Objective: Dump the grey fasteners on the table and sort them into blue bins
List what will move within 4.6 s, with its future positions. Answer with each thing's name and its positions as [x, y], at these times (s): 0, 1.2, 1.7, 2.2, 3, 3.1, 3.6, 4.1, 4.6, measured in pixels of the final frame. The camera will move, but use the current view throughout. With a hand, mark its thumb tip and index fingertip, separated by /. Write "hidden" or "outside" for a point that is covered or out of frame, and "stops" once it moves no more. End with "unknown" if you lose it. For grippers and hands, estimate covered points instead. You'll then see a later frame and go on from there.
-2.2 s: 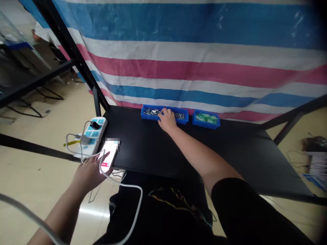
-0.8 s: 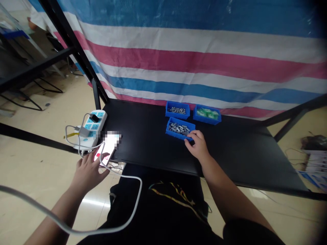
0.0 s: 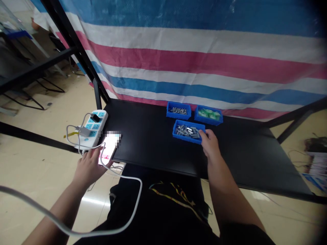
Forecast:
blue plastic bin: hidden [188, 130] [187, 130] [189, 132] [194, 125] [189, 120] [147, 123] [141, 119] [141, 118]
bunch of grey cylindrical fasteners: hidden [183, 133] [182, 134] [181, 138] stops
left hand: [111, 159]/[103, 147] [110, 158]/[103, 143] [111, 157]/[103, 142] [111, 158]/[103, 140] [111, 158]/[103, 141] [111, 158]/[102, 143] [110, 158]/[102, 144] [110, 158]/[106, 145] [108, 158]/[102, 144]

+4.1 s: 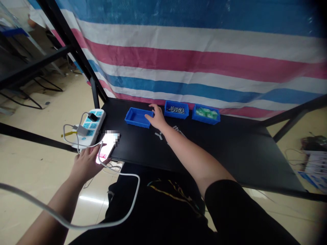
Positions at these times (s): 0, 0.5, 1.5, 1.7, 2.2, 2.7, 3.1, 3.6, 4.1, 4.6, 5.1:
blue plastic bin: [176, 110] [176, 110] [176, 110] [176, 110] [176, 110] [176, 110] [176, 110] [178, 114] [187, 118] [206, 133] [205, 133]
bunch of grey cylindrical fasteners: [173, 134] [173, 134] [173, 134] [173, 134] [173, 134] [173, 134] [173, 134] [173, 134] [173, 134] [180, 140] [181, 140]
bunch of small silver screws: [176, 110] [176, 110] [176, 110] [176, 110] [176, 110] [176, 110] [176, 110] [178, 114] [189, 119] [206, 135] [206, 134]
smartphone with lit screen: [107, 148] [107, 147] [109, 140] [108, 140] stops
left hand: [108, 157]/[103, 144] [106, 157]/[99, 143] [111, 148]/[102, 134] [111, 147]/[103, 137] [109, 152]/[105, 141] [109, 152]/[105, 141] [108, 151]/[103, 140] [111, 148]/[103, 137] [128, 165]/[129, 162] [175, 163]/[170, 135] [182, 151]/[176, 128]
right hand: [146, 115]/[149, 107] [177, 111]/[177, 106] [186, 125]/[186, 123] [187, 126]/[187, 124] [187, 125]/[187, 124] [187, 125]/[188, 122] [184, 122]/[188, 114] [179, 120]/[184, 119] [189, 127]/[196, 128] [204, 142]/[212, 146] [203, 141]/[211, 144]

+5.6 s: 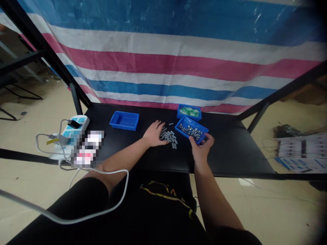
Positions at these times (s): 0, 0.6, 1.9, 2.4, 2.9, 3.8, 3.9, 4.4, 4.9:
blue plastic bin: [189, 130] [192, 130] [186, 130] [180, 130] [178, 129] [176, 128] [175, 128] [173, 127] [172, 124]
bunch of grey cylindrical fasteners: [169, 137] [172, 137] [163, 132] [161, 135] stops
bunch of small silver screws: [189, 131] [191, 132] [184, 130] [178, 130] [176, 129] [171, 131] [170, 131] [166, 132] [163, 134]
left hand: [168, 143]/[164, 123] [179, 147]/[174, 122] [165, 144]/[158, 123] [167, 142]/[160, 123] unknown

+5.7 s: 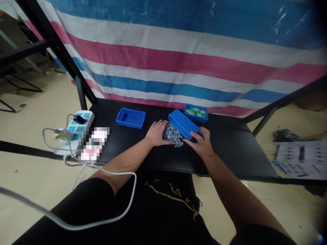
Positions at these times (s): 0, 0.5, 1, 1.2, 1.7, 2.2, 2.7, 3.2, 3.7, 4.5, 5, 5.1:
blue plastic bin: [183, 124] [172, 110] [166, 109] stops
left hand: [173, 144]/[168, 121] [173, 144]/[170, 123] [149, 151]/[149, 141] [113, 156]/[111, 148] [101, 159]/[97, 147] [102, 158]/[98, 145] [99, 150]/[94, 138] [140, 163]/[145, 158] [165, 152]/[161, 126] [169, 147]/[167, 122] [168, 148]/[168, 121] [169, 145]/[166, 120]
right hand: [186, 139]/[189, 133] [179, 115]/[188, 110] [171, 110]/[176, 108] [172, 113]/[178, 109] [189, 125]/[193, 119] [191, 128]/[196, 123] [190, 128]/[195, 124] [181, 135]/[188, 126] [168, 146]/[175, 125] [165, 142]/[168, 121] stops

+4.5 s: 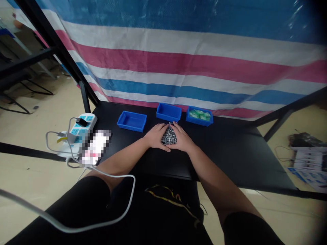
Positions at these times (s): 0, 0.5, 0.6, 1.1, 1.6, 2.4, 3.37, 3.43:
left hand: [170, 151]/[169, 125] [169, 153]/[169, 124] [170, 149]/[168, 123] [170, 146]/[168, 123] [166, 150]/[168, 127] [161, 155]/[164, 127] [164, 145]/[167, 132] [164, 144]/[167, 132]
right hand: [167, 146]/[169, 124] [166, 146]/[167, 125] [166, 146]/[168, 124] [163, 148]/[164, 126] [162, 144]/[163, 129] [166, 151]/[168, 129] [166, 143]/[165, 132] [166, 142]/[165, 131]

